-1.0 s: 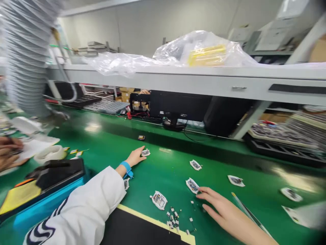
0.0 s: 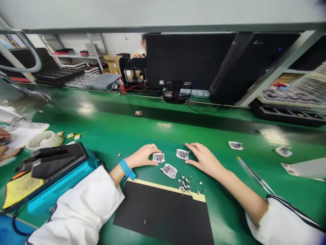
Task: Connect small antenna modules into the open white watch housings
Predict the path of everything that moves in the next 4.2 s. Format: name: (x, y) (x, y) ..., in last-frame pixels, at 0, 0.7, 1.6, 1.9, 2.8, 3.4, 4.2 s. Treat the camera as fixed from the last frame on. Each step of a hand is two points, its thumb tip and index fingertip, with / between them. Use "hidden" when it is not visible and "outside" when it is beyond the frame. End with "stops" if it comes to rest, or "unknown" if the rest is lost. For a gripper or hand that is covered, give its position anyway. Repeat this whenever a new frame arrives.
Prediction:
open white watch housing: (170, 171) (173, 171) (169, 172) (169, 171) (173, 170) (171, 166) (175, 165)
left hand: (160, 165)/(163, 154) (166, 179)/(175, 174) (171, 176)/(173, 160) (170, 175)/(173, 158) (174, 176)/(172, 154) (173, 175)/(169, 154) (175, 171)/(173, 153)
right hand: (186, 161)/(185, 146) (193, 185)/(185, 178) (175, 171)/(172, 167) (175, 169)/(173, 169) (175, 164)/(173, 166) (176, 167)/(172, 164) (188, 162)/(180, 162)

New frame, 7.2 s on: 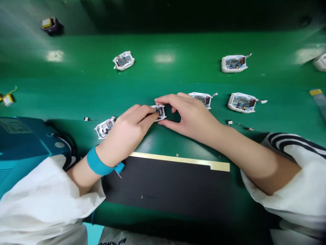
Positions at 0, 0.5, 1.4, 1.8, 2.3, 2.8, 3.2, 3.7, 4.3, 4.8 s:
black pry stick: hidden hidden hidden hidden hidden (168, 112) (163, 115) (164, 113) (175, 102) (173, 106)
left hand: (154, 121)/(160, 117) (155, 119)/(159, 116) (159, 118)/(159, 118) (160, 120)/(159, 118) (157, 120)/(158, 119) (153, 120)/(156, 122) (153, 119)/(154, 126) (155, 120)/(157, 123) (157, 120)/(161, 119) (158, 118)/(162, 118)
right hand: (159, 121)/(156, 103) (158, 121)/(156, 106) (160, 121)/(158, 107) (160, 121)/(157, 106) (179, 123)/(177, 119) (163, 119)/(170, 118) (159, 115)/(168, 121) (155, 115)/(172, 118) (170, 101)/(187, 105) (165, 108)/(183, 110)

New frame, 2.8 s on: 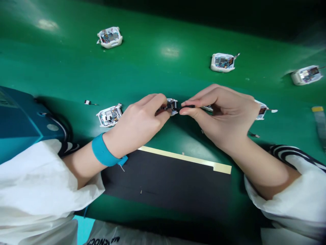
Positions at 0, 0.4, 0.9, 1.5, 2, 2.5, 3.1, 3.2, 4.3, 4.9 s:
black pry stick: (187, 106) (182, 108) (182, 106) (199, 96) (196, 99) (199, 97) (199, 98) (199, 98) (195, 101) (183, 112)
left hand: (166, 113)/(166, 116) (166, 112)/(163, 119) (168, 113)/(166, 117) (170, 113)/(172, 114) (171, 112)/(173, 112) (170, 113)/(176, 112) (171, 114)/(176, 111) (171, 114)/(175, 111) (169, 111)/(174, 111) (170, 110)/(166, 113)
right hand: (180, 113)/(189, 112) (179, 107)/(186, 115) (172, 107)/(189, 113) (195, 94)/(211, 101) (187, 101)/(205, 105) (195, 94)/(206, 104) (193, 96)/(207, 103) (195, 96)/(206, 98) (196, 98)/(202, 103) (176, 108)/(191, 122)

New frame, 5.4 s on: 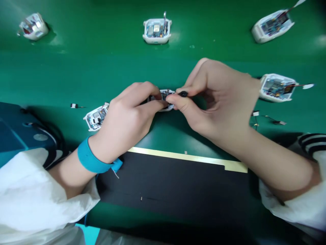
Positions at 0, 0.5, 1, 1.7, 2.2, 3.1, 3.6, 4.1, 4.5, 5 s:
open white watch housing: (164, 99) (168, 103) (165, 106) (168, 113) (167, 113) (158, 107) (158, 110) outside outside (82, 5)
open white watch housing: (156, 31) (156, 31) (156, 31) (156, 31) (156, 31) (156, 31) (156, 31) (113, 15) (178, 98) (180, 100)
left hand: (160, 107)/(165, 109) (148, 111)/(165, 66) (164, 118)/(168, 63) (167, 127)/(163, 74) (168, 128)/(163, 77) (162, 122)/(155, 83) (158, 118)/(153, 75) outside unknown
right hand: (171, 95)/(191, 104) (185, 98)/(188, 98) (178, 103)/(175, 106) (178, 103)/(163, 105) (167, 101)/(171, 108) (160, 101)/(160, 99) (158, 94)/(154, 91) (113, 27)/(124, 16) (183, 118)/(182, 93) (213, 105)/(205, 87)

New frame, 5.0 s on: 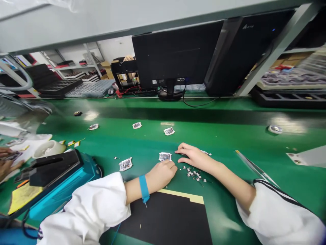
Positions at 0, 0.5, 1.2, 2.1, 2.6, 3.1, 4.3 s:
left hand: (174, 170)/(173, 173) (158, 166)/(161, 165) (162, 161)/(166, 160) (162, 161)/(166, 161) (164, 161)/(168, 162) (164, 161)/(168, 161) (164, 161)/(165, 162)
right hand: (177, 160)/(174, 153) (166, 163)/(164, 153) (165, 164)/(163, 154) (165, 164)/(163, 155) (166, 164)/(164, 156) (166, 164)/(165, 156) (170, 158)/(174, 157)

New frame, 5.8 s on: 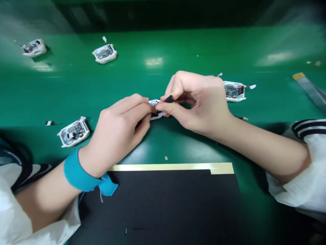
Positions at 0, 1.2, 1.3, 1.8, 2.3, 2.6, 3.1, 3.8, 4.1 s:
open white watch housing: (155, 109) (147, 116) (152, 116) (155, 118) (157, 123) (153, 118) (156, 117) (154, 120) (152, 120)
left hand: (151, 115)/(155, 117) (140, 129)/(151, 85) (146, 127)/(153, 87) (153, 128)/(156, 95) (155, 133)/(153, 88) (153, 130)/(148, 90) (154, 131)/(149, 91) (152, 132)/(148, 97) (154, 134)/(149, 99)
right hand: (155, 107)/(179, 107) (154, 116)/(154, 116) (157, 116)/(157, 114) (159, 112)/(152, 109) (154, 114)/(150, 115) (156, 109)/(151, 110) (156, 109)/(157, 113) (153, 111)/(153, 113) (149, 112)/(151, 114)

